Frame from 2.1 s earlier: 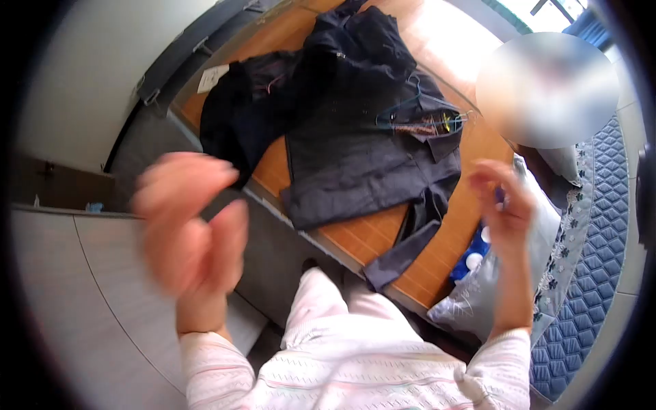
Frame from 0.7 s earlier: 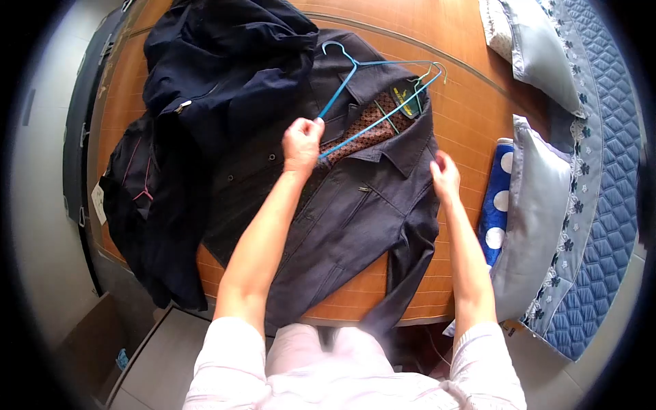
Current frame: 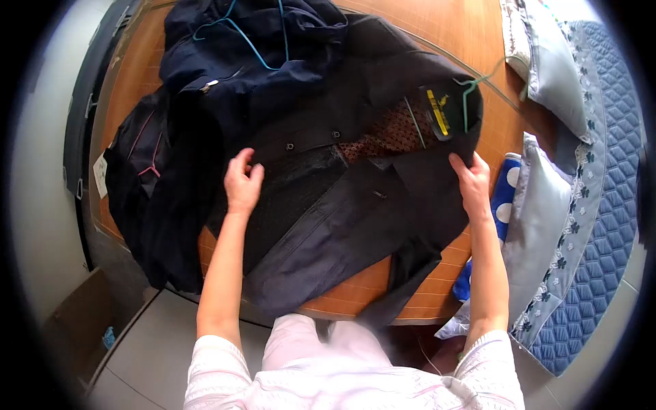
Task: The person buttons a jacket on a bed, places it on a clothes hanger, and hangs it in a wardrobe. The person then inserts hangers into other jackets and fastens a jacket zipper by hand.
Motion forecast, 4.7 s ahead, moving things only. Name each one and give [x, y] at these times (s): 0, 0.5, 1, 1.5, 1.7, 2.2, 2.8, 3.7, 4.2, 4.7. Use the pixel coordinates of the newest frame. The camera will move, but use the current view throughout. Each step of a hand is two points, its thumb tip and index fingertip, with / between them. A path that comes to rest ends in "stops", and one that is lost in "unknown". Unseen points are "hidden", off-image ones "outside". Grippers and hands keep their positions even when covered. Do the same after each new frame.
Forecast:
dark gray buttoned jacket: [354, 179] [383, 298] hidden outside outside [311, 240] [345, 213] [346, 214] [343, 214] [340, 214]
green wire hanger: [441, 111] [591, 295] hidden hidden hidden [462, 199] stops
left hand: [258, 165]/[248, 148] [255, 230]/[242, 205] [315, 282]/[299, 253] [276, 339]/[291, 323] [249, 351]/[257, 348] [209, 278]/[208, 275] [359, 245]/[362, 233] [377, 197]/[379, 193] [376, 195]/[375, 194] [370, 192]/[370, 192]
right hand: [453, 155]/[451, 148] [536, 382]/[549, 371] unknown

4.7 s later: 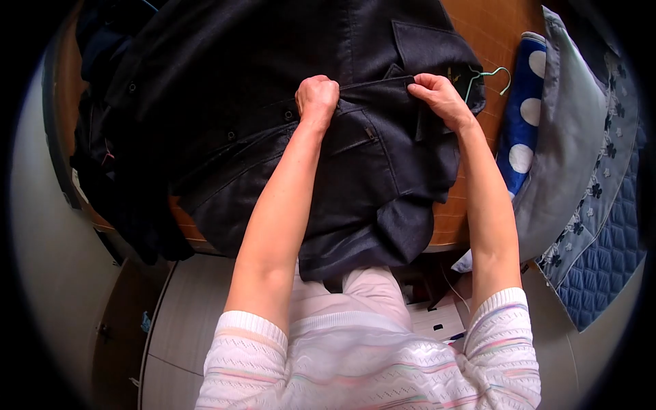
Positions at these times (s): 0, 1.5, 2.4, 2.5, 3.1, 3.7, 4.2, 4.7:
dark gray buttoned jacket: [297, 128] [287, 127] [309, 143] [313, 142] [323, 118] [329, 112] stops
left hand: [329, 91]/[332, 91] [338, 100]/[342, 100] [340, 112]/[348, 97] [344, 113]/[351, 98] [405, 115]/[409, 109] [410, 98]/[410, 87] [418, 100]/[413, 95] [407, 93]/[406, 92]
right hand: [408, 84]/[405, 85] [360, 114]/[368, 113] [355, 108]/[352, 116] [356, 108]/[353, 117] [421, 85]/[431, 94] [426, 82]/[425, 89] [425, 92]/[426, 92] [414, 103]/[421, 93]

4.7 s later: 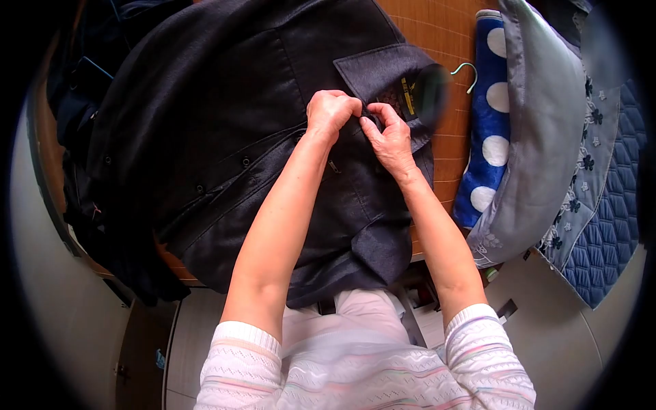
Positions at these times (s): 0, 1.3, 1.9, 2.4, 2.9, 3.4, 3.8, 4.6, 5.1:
dark gray buttoned jacket: [282, 143] [269, 148] [268, 148] [267, 151] [264, 149] [274, 149] [255, 165] hidden hidden
green wire hanger: [453, 74] [453, 74] [453, 74] [453, 74] [453, 74] [434, 81] [449, 89] hidden hidden
left hand: [354, 111]/[353, 110] [350, 116]/[354, 112] [350, 113]/[354, 107] [346, 117]/[353, 107] [346, 122]/[354, 108] [352, 128]/[361, 116] [336, 158]/[345, 145] [148, 321]/[131, 307] unknown
right hand: [361, 120]/[369, 108] [356, 132]/[360, 118] [351, 131]/[357, 114] [349, 132]/[354, 117] [357, 127]/[360, 119] [429, 76]/[426, 85] [435, 77]/[427, 88] unknown

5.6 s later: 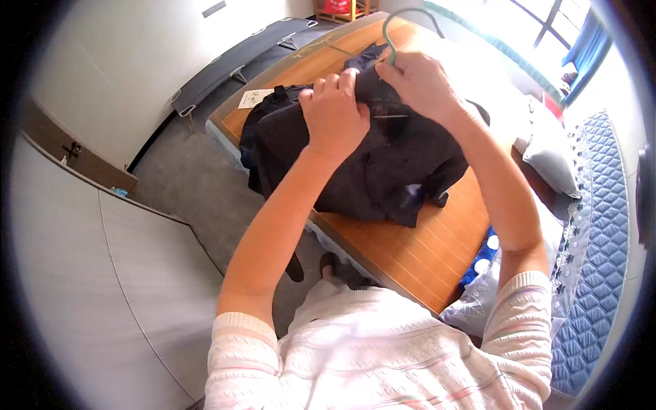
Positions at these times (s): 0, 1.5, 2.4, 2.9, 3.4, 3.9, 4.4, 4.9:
dark gray buttoned jacket: [374, 164] [400, 178] [384, 169] [383, 179] [368, 178] [362, 172] stops
green wire hanger: [390, 82] [350, 201] [357, 183] [351, 195] [348, 197] [345, 193] [344, 194] [344, 198]
left hand: [362, 102]/[351, 71] [386, 163]/[401, 153] [371, 137]/[371, 135] [374, 148]/[374, 147] [357, 145]/[356, 143] [348, 149]/[353, 143] [354, 142]/[350, 139] [356, 144]/[357, 143]
right hand: [380, 66]/[393, 74] [341, 206]/[339, 200] [348, 212]/[349, 206] [342, 229]/[345, 228] [346, 237]/[343, 231] [349, 240]/[348, 232] [346, 239]/[345, 231] [346, 245]/[343, 238]

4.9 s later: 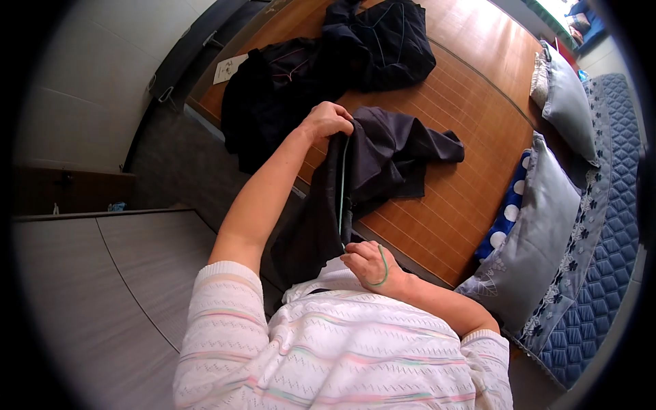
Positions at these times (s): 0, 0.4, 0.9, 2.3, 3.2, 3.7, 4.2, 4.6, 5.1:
dark gray buttoned jacket: [359, 174] [359, 173] [362, 173] [357, 187] [366, 197] [360, 200] [361, 197] [363, 198] [367, 196]
green wire hanger: [341, 215] [343, 211] [338, 215] [355, 223] [355, 224] [357, 226] [357, 225] [359, 226] [361, 229]
left hand: [349, 130]/[351, 125] [348, 125]/[346, 121] [348, 126]/[342, 119] [378, 146]/[383, 137] [382, 150]/[379, 143] [381, 152]/[388, 142] [380, 153]/[395, 143] [390, 154]/[398, 144] [393, 157]/[394, 158]
right hand: [349, 265]/[345, 259] [353, 268]/[350, 261] [350, 270]/[342, 261] [389, 148]/[382, 137] [390, 151]/[382, 142] [392, 153]/[387, 146] [400, 152]/[392, 148] [399, 155]/[392, 150] [393, 202]/[390, 189]

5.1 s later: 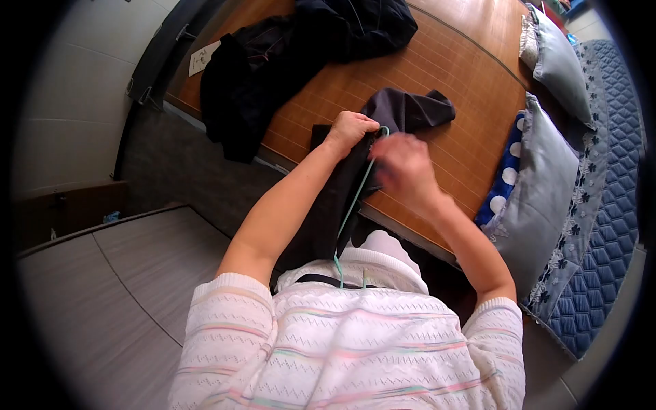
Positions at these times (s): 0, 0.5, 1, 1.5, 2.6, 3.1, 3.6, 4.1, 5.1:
dark gray buttoned jacket: [354, 169] [364, 162] [365, 143] [348, 114] [299, 175] stops
green wire hanger: [353, 205] [361, 199] [406, 184] [469, 170] [291, 227] [249, 333] [245, 323] [244, 352] [276, 288]
left hand: [378, 125]/[380, 127] [385, 133]/[386, 130] [353, 175]/[364, 169] [350, 30]/[368, 29] [336, 273]/[331, 262] [310, 342]/[283, 352] [314, 327]/[287, 345] [336, 324]/[293, 338] [350, 301]/[327, 291]
right hand: [383, 173]/[377, 160] [349, 259]/[341, 244] [372, 186]/[381, 183] [510, 149]/[500, 159] [258, 235]/[256, 216] [240, 341]/[226, 323] [297, 342]/[285, 334] [305, 351]/[294, 351] [276, 281]/[278, 285]

